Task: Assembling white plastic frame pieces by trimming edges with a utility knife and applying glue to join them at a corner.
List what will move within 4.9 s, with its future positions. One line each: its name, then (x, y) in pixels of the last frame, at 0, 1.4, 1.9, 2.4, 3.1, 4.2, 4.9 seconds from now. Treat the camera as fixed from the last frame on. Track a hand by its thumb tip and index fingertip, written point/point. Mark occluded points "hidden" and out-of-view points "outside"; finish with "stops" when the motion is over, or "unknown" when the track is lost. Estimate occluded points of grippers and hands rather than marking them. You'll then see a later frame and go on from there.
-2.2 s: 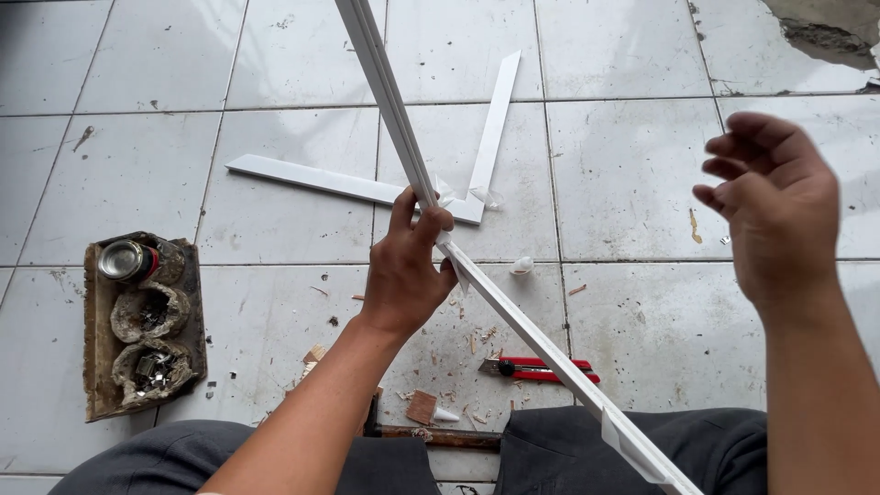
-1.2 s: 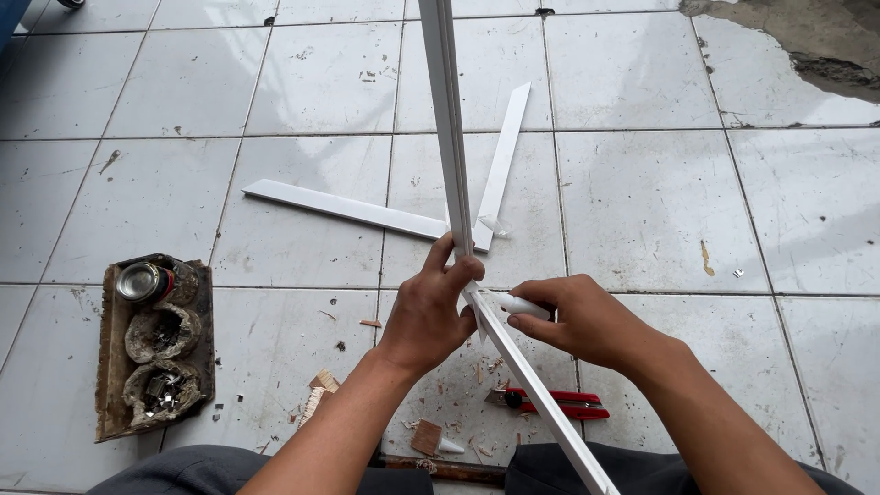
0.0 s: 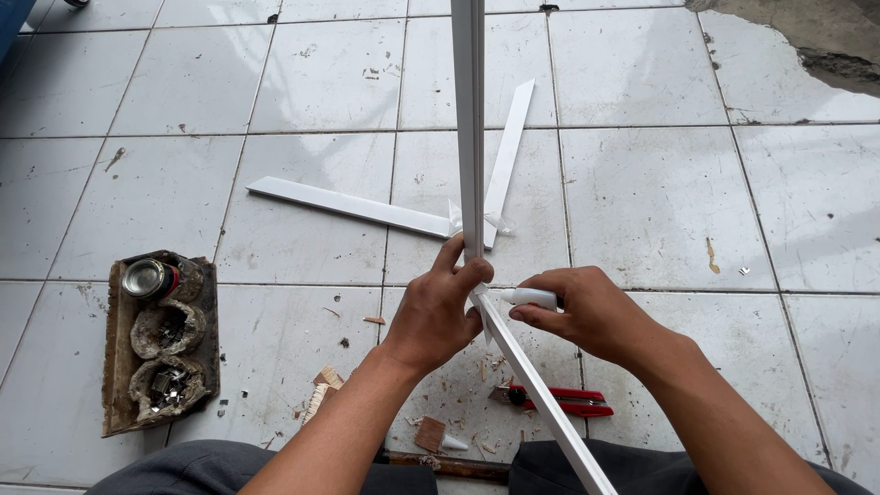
small white glue bottle: (532, 298) (533, 299) (563, 272) (571, 262) (570, 260) (564, 261) (558, 272)
left hand: (476, 307)/(489, 279) (474, 309)/(488, 279) (475, 307)/(485, 277) (473, 306)/(483, 276) (474, 307)/(484, 278) (486, 300)/(481, 270) (495, 303)/(476, 266)
right hand: (519, 313)/(511, 298) (519, 309)/(520, 312) (544, 276)/(540, 272) (565, 275)/(564, 250) (561, 277)/(567, 251) (557, 276)/(558, 248) (544, 283)/(540, 274)

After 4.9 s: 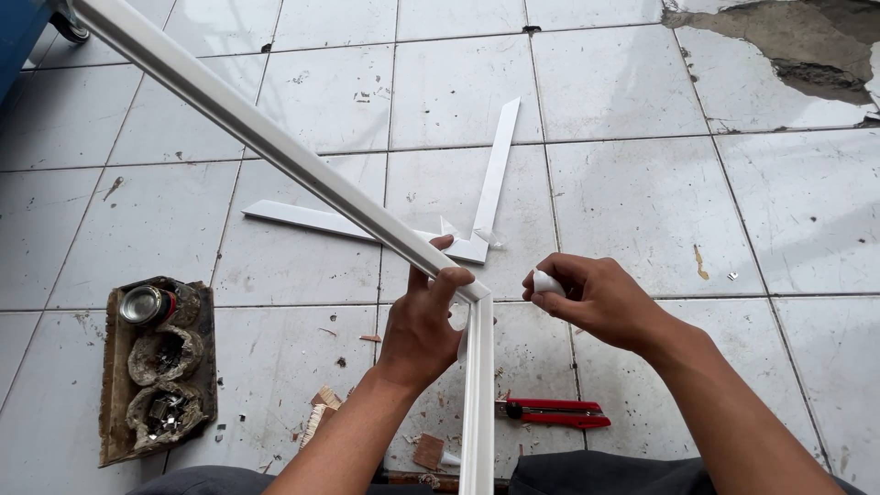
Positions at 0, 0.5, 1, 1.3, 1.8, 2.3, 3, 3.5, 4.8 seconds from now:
white L-shaped plastic frame piece: (480, 293) (491, 285) (495, 285) (495, 286) (496, 287) (496, 287) (497, 286) (495, 285) (511, 304)
small white glue bottle: (546, 285) (549, 289) (546, 289) (545, 290) (546, 292) (553, 287) (553, 288) (573, 271) hidden
left hand: (487, 317)/(466, 281) (504, 327)/(461, 280) (505, 327)/(464, 283) (504, 328)/(465, 283) (504, 326)/(465, 281) (504, 327)/(465, 282) (504, 328)/(465, 282) (503, 327)/(465, 281) (454, 240)/(433, 232)
right hand: (534, 295)/(530, 286) (534, 300)/(523, 292) (528, 304)/(524, 303) (526, 301)/(542, 323) (523, 301)/(543, 325) (531, 295)/(550, 320) (534, 297)/(553, 320) (553, 273)/(560, 297) (593, 234)/(577, 258)

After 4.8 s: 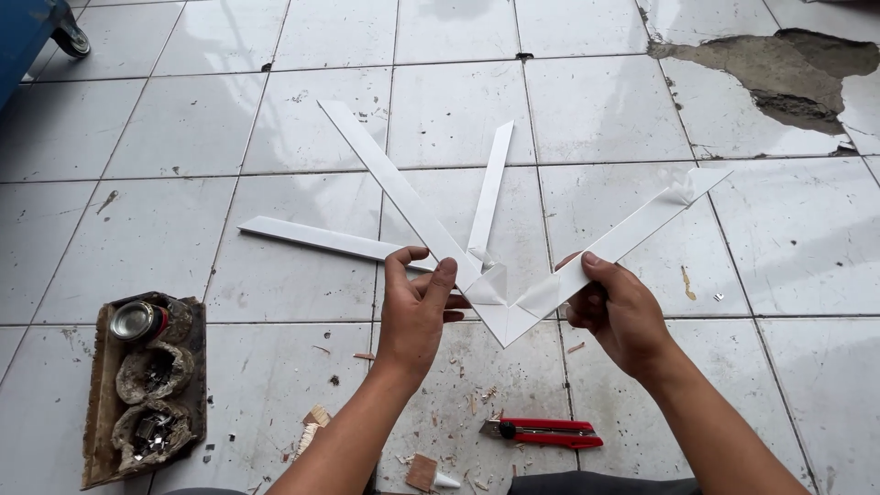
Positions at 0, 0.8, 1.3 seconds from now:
white L-shaped plastic frame piece: (506, 323) (511, 329) (558, 280)
left hand: (451, 260)/(429, 251) (445, 268)/(445, 278) (491, 300)/(499, 295)
right hand: (585, 255)/(569, 279) (583, 253)/(542, 263) (520, 286)/(499, 277)

